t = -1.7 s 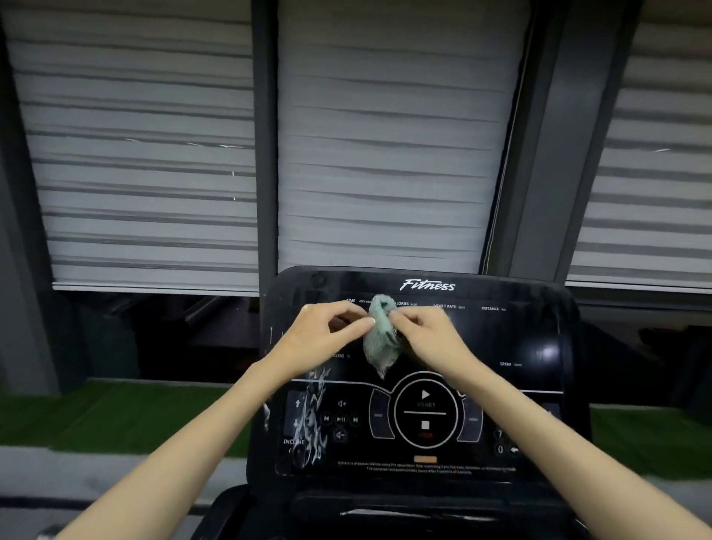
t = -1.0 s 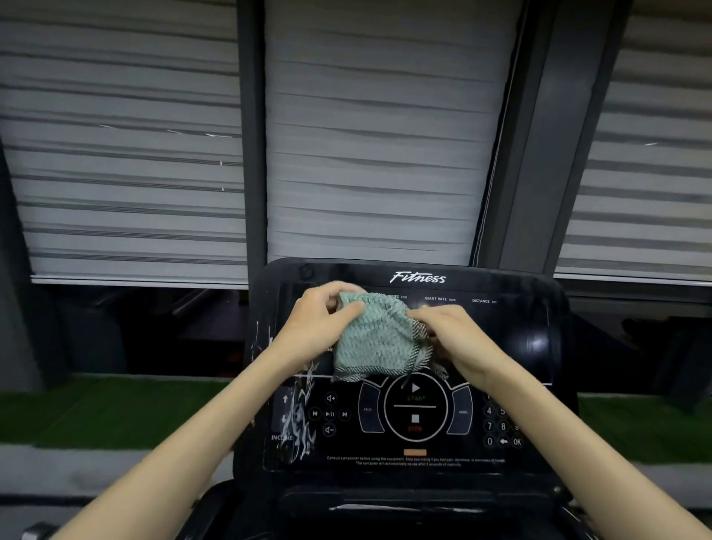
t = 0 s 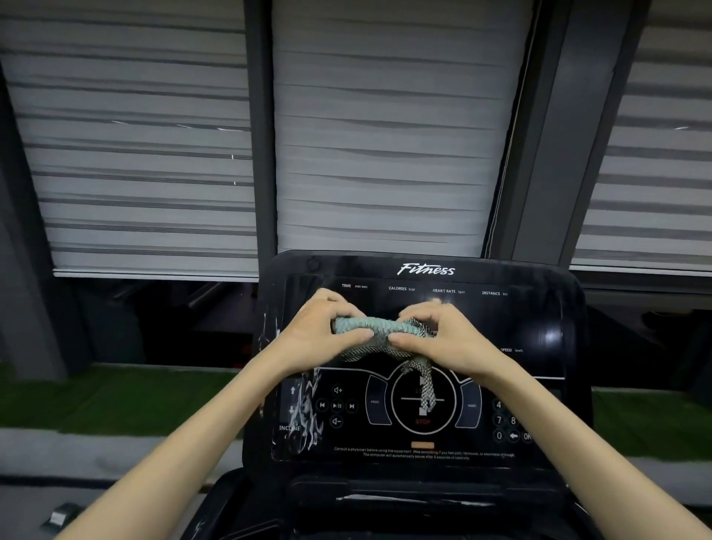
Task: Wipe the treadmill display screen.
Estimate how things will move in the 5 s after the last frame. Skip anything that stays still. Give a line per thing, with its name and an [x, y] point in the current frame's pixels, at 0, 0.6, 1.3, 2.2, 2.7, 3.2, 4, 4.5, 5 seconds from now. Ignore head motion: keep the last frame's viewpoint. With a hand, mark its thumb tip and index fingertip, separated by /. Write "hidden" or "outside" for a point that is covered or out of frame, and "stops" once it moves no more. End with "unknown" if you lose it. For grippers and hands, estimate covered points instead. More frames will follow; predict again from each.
mint green cleaning cloth: [379, 332] [340, 319] [309, 289] [321, 272] [326, 292] [328, 269] [327, 271] [320, 354] [325, 385]
left hand: [371, 334]/[370, 327] [344, 319]/[339, 311] [307, 276]/[310, 257] [319, 281]/[314, 271] [315, 298]/[316, 291] [313, 278]/[315, 270] [313, 275]/[314, 273] [305, 356]/[310, 355] [313, 384]/[315, 384]
right hand: [388, 338]/[388, 334] [358, 318]/[360, 331] [410, 239]/[415, 235] [408, 245]/[415, 262] [408, 242]/[421, 266] [395, 274]/[408, 251] [397, 294]/[411, 262] stops

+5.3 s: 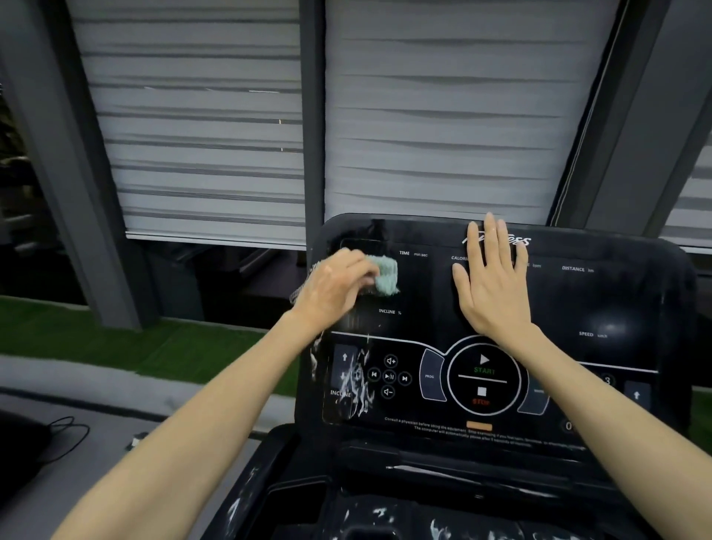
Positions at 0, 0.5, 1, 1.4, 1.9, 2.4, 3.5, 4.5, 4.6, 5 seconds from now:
mint green cleaning cloth: [384, 274] [378, 363] [382, 327] [370, 402] [403, 267] [382, 368] [377, 320] [379, 423] [382, 379] [368, 425]
left hand: [365, 280]/[369, 277] [362, 356]/[366, 359] [366, 325]/[367, 325] [355, 396]/[359, 398] [384, 269]/[385, 266] [361, 363]/[370, 365] [358, 320]/[360, 320] [358, 414]/[369, 416] [359, 378]/[370, 379] [349, 421]/[357, 424]

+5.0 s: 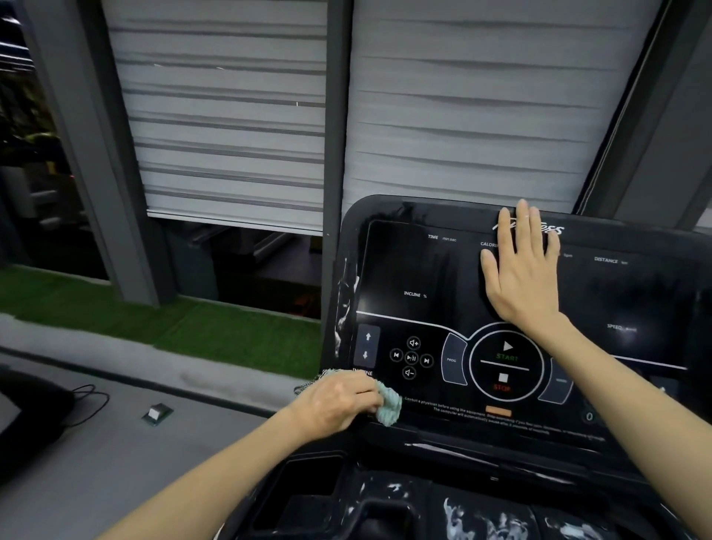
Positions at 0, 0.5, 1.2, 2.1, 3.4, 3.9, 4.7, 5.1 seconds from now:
mint green cleaning cloth: [388, 403] [403, 349] [386, 225] [374, 263] [379, 231] [356, 364] [351, 384] [362, 274]
left hand: [370, 399]/[377, 402] [376, 345]/[388, 347] [364, 230]/[368, 227] [358, 262]/[359, 264] [362, 233]/[362, 234] [339, 358]/[344, 360] [340, 377]/[342, 381] [344, 273]/[346, 275]

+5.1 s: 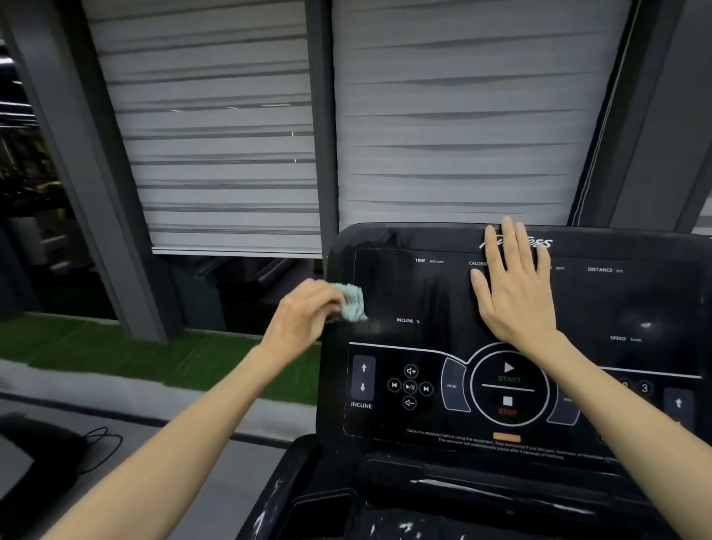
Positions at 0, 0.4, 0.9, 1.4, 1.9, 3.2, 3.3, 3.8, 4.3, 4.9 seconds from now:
mint green cleaning cloth: [352, 303] [344, 434] [373, 226] [362, 426] [403, 235] [454, 283] [456, 297] [464, 291] [488, 304] [494, 335]
left hand: [333, 304]/[336, 305] [327, 430]/[333, 436] [356, 233]/[357, 232] [346, 417]/[350, 421] [387, 240]/[389, 238] [446, 257]/[461, 242] [447, 267]/[466, 258] [441, 259]/[467, 249] [455, 302]/[468, 295] [476, 327]/[467, 298]
right hand: [478, 269]/[496, 231] [478, 267]/[495, 229] [479, 268]/[495, 231] [477, 268]/[493, 230] [478, 268]/[494, 231] [474, 269]/[480, 241] [475, 274]/[486, 235] [485, 303]/[470, 294] [520, 304]/[498, 283] [507, 345]/[519, 304]

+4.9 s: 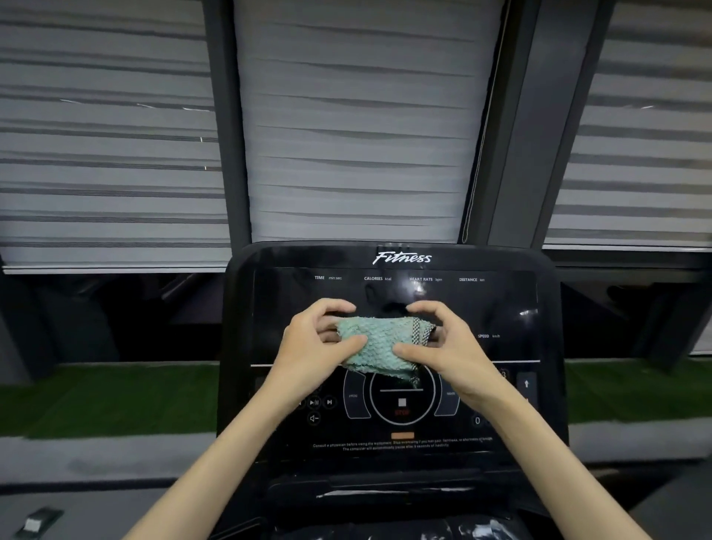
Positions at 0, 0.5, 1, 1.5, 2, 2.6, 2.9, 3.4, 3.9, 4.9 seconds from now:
mint green cleaning cloth: [383, 345] [418, 311] [447, 336] [451, 231] [327, 259] [524, 250] [340, 247] [397, 250] [348, 359] [303, 306]
left hand: [367, 340]/[358, 313] [410, 309]/[405, 306] [424, 320]/[438, 325] [298, 233]/[288, 244] [291, 233]/[294, 249] [286, 220]/[308, 237] [285, 219]/[307, 236] [294, 258]/[291, 242] [287, 275]/[284, 243] [266, 309]/[256, 273]
right hand: [394, 353]/[403, 315] [424, 327]/[427, 309] [450, 349]/[435, 315] [457, 255]/[457, 227] [358, 284]/[333, 253] [523, 289]/[533, 250] [356, 279]/[349, 238] [426, 295]/[405, 242] [371, 379]/[341, 359] [324, 326]/[305, 302]

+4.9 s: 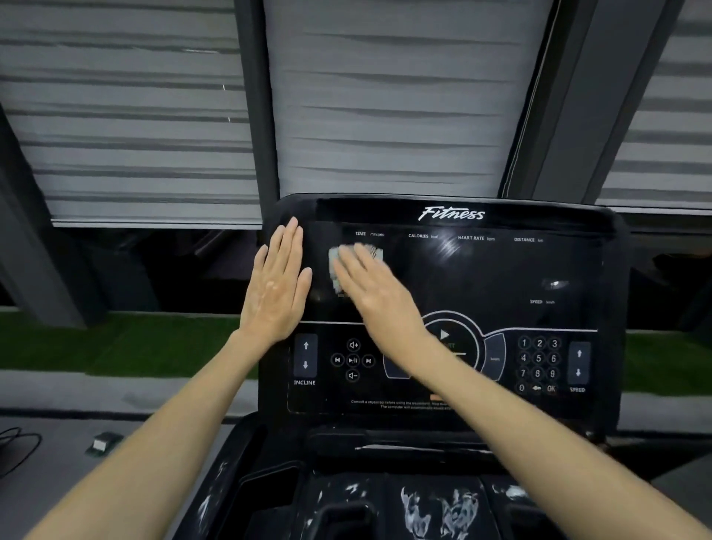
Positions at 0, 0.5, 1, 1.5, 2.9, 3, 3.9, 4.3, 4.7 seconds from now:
mint green cleaning cloth: [344, 263] [310, 434] [405, 456] [348, 451] [386, 450] [425, 457] [374, 458] [405, 459] [339, 459]
left hand: [305, 265]/[294, 227] [305, 267]/[295, 229] [306, 268]/[295, 230] [311, 290]/[304, 250] [345, 473]/[348, 423] [345, 476]/[348, 423] [329, 478]/[339, 420] [320, 485]/[340, 421] [294, 485]/[310, 425]
right hand: [365, 285]/[345, 259] [349, 432]/[306, 425] [430, 476]/[398, 459] [368, 468]/[342, 449] [416, 479]/[381, 458] [456, 482]/[418, 458] [397, 482]/[368, 457] [439, 478]/[400, 456] [366, 477]/[338, 455]

